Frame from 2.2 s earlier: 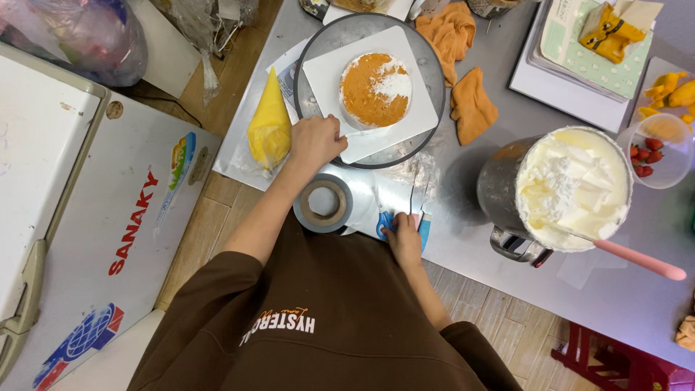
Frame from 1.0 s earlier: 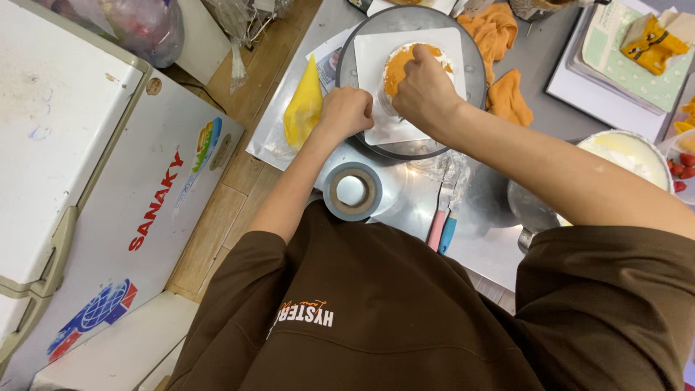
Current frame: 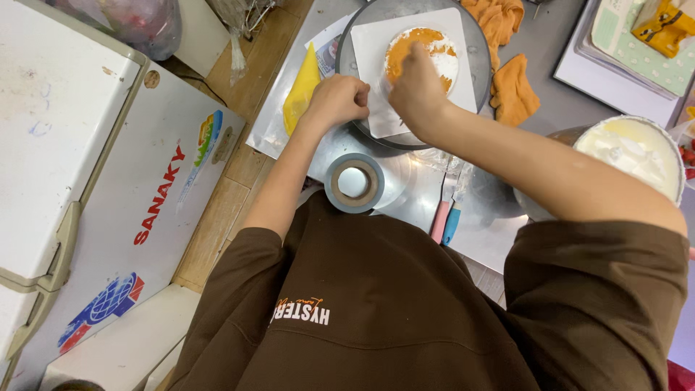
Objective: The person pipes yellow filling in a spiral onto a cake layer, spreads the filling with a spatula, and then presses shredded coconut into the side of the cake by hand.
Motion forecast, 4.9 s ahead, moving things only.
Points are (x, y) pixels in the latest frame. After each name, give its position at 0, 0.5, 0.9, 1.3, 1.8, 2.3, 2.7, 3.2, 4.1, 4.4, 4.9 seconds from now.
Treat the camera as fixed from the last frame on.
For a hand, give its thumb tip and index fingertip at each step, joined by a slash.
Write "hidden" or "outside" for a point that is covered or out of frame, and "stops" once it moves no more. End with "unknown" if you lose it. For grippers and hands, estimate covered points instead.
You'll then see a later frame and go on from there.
blue-handled scissors: hidden (447, 226) (431, 215) (428, 212) (424, 208) stops
roll of clear cake collar film: (354, 182) (354, 182) (354, 182) (354, 182) (355, 198) (364, 204) (376, 185) (370, 195) (359, 199) (363, 223) (456, 320)
left hand: (362, 112)/(359, 107) (280, 235)/(274, 230) (272, 311)/(260, 288) (267, 353)/(260, 309) (295, 285)/(294, 265) (368, 180)/(373, 160) (361, 162)/(360, 151) (359, 174)/(356, 157) (347, 183)/(339, 166) (359, 206)/(373, 191) (446, 298)/(440, 288)
right hand: (416, 103)/(415, 98) (451, 236)/(453, 222) (425, 225)/(445, 216) (393, 183)/(406, 160) (370, 180)/(382, 165) (377, 178)/(390, 168) (384, 197)/(407, 199) (389, 204)/(402, 186) (368, 202)/(381, 193) (399, 200)/(383, 200) (449, 319)/(447, 300)

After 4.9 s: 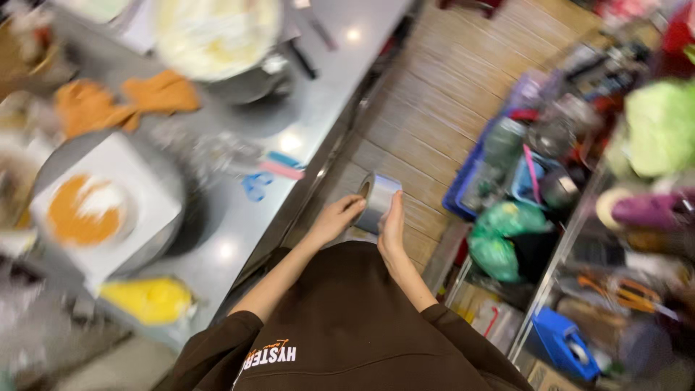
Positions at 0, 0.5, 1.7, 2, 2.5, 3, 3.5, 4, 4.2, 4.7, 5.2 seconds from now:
roll of clear cake collar film: (377, 203) (447, 227) (474, 256) (570, 304) (588, 318) (602, 286) (651, 218) (655, 279) stops
round cake on white square board: (92, 209) (92, 209) (92, 209) (92, 209) (92, 209) (92, 209) (92, 209) (92, 209) (92, 209) (92, 209) (127, 262)
round metal cake turntable: (106, 206) (106, 206) (106, 206) (106, 206) (106, 206) (106, 206) (106, 206) (106, 206) (106, 206) (106, 206) (135, 262)
left hand: (361, 205)/(361, 201) (410, 205)/(413, 216) (431, 227)/(413, 240) (509, 281)/(490, 276) (525, 299)/(502, 289) (543, 291)/(536, 265) (574, 236)/(598, 223) (436, 262)/(428, 234) (377, 255)/(365, 240) (244, 345)/(240, 343) (114, 340)/(28, 356)
right hand: (396, 194)/(383, 188) (428, 244)/(427, 240) (544, 325)/(541, 326) (517, 319)/(521, 321) (520, 314)/(536, 322) (482, 339)/(479, 346) (474, 352)/(473, 354) (474, 287)/(474, 285) (446, 276)/(447, 273) (270, 327)/(267, 312) (174, 326)/(151, 303)

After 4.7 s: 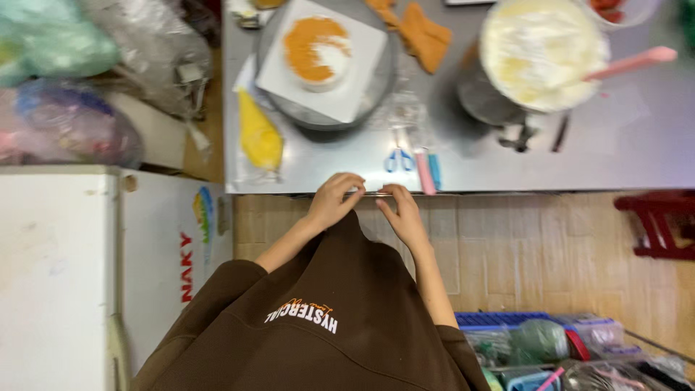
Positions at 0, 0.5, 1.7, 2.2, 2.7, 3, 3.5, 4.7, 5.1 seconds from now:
round cake on white square board: (318, 52) (280, 48) (283, 54) (283, 54) (283, 54) (283, 54) (283, 54) (314, 103) (315, 100)
round metal cake turntable: (326, 61) (287, 55) (287, 60) (287, 60) (287, 60) (287, 60) (287, 60) (307, 109) (309, 112)
left hand: (362, 193)/(359, 189) (280, 95)/(239, 41) (286, 88)/(244, 40) (413, 225)/(433, 198) (482, 362)/(514, 358) (481, 383)/(511, 383) (472, 363)/(499, 361) (298, 196)/(284, 160) (255, 143)/(257, 125)
right hand: (379, 203)/(383, 192) (315, 132)/(323, 100) (394, 163)/(399, 148) (466, 336)/(472, 330) outside outside outside (339, 149)/(359, 118) (347, 119)/(364, 91)

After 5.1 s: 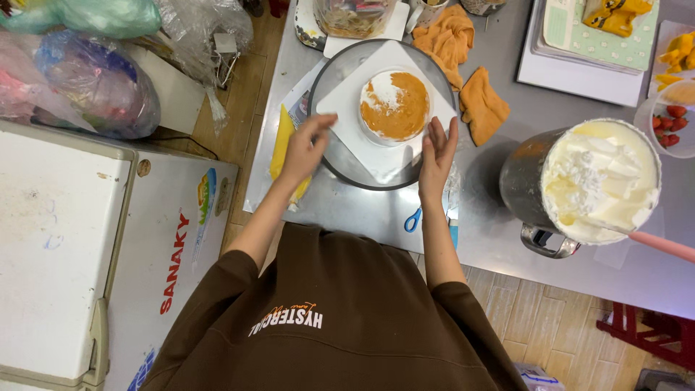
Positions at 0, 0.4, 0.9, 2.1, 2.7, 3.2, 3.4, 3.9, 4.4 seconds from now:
round cake on white square board: (394, 105) (385, 100) (385, 102) (385, 109) (388, 116) (390, 121) stops
left hand: (329, 136)/(336, 118) (327, 67)/(352, 50) (400, 40)/(390, 65) (462, 70)/(452, 65) (384, 169)/(340, 125) (398, 168)/(352, 120) (397, 171)/(355, 119) (392, 164)/(351, 116) (391, 165)/(349, 115)
right hand: (427, 142)/(454, 120) (421, 147)/(447, 120) (418, 157)/(446, 126) (443, 111)/(436, 100) (413, 166)/(419, 152) (411, 183)/(415, 169) (420, 189)/(409, 182) (395, 169)/(388, 173) (391, 163)/(379, 168)

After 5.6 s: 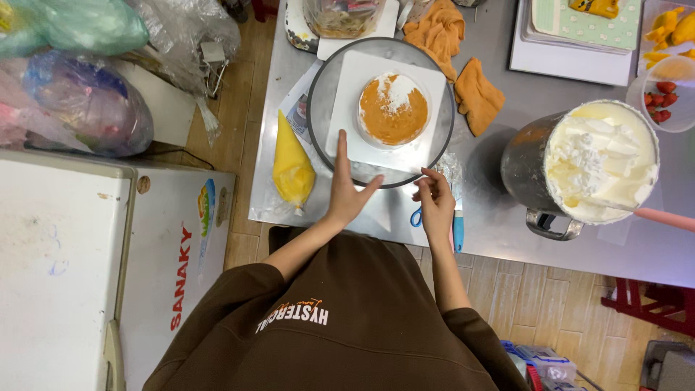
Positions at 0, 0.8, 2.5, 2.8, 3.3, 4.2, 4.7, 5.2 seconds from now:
round cake on white square board: (392, 109) (389, 101) (370, 101) stops
piping bag of yellow filling: (291, 165) (291, 165) (396, 197) (461, 140) (434, 65) (369, 74) (388, 109) (425, 113)
left hand: (383, 179)/(341, 133) (337, 133)/(330, 90) (374, 235)/(394, 187) (396, 193)/(423, 164) (275, 153)/(290, 147) (279, 155)/(297, 152) (281, 155)/(297, 154) (284, 157)/(300, 155)
right hand: (420, 181)/(422, 170) (444, 146)/(432, 120) (386, 231)/(436, 197) (554, 145)/(518, 135) (504, 40)/(470, 60) (434, 49)/(408, 74) (457, 85)/(428, 111) (491, 73)/(461, 109)

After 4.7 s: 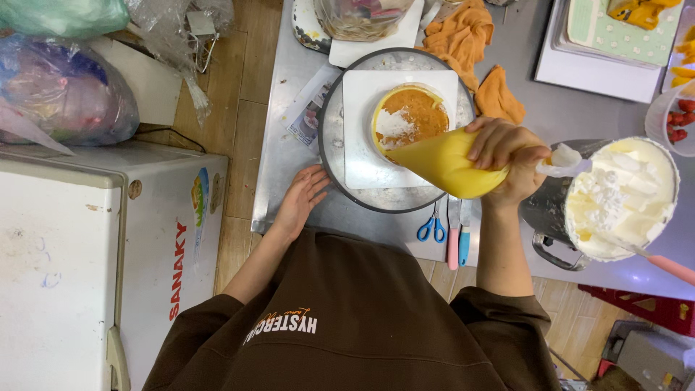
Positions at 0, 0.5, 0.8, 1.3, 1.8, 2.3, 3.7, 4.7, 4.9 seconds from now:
piping bag of yellow filling: (454, 161) (492, 164) (509, 147) (505, 107) (451, 113) (479, 160) (502, 124) (491, 133) (485, 123)
right hand: (550, 157)/(498, 165) (586, 143)/(531, 162) (596, 118)/(547, 143) (596, 83)/(551, 102) (528, 101)/(487, 115) (561, 152)/(514, 165) (604, 106)/(553, 124) (584, 99)/(536, 123) (579, 91)/(535, 116)

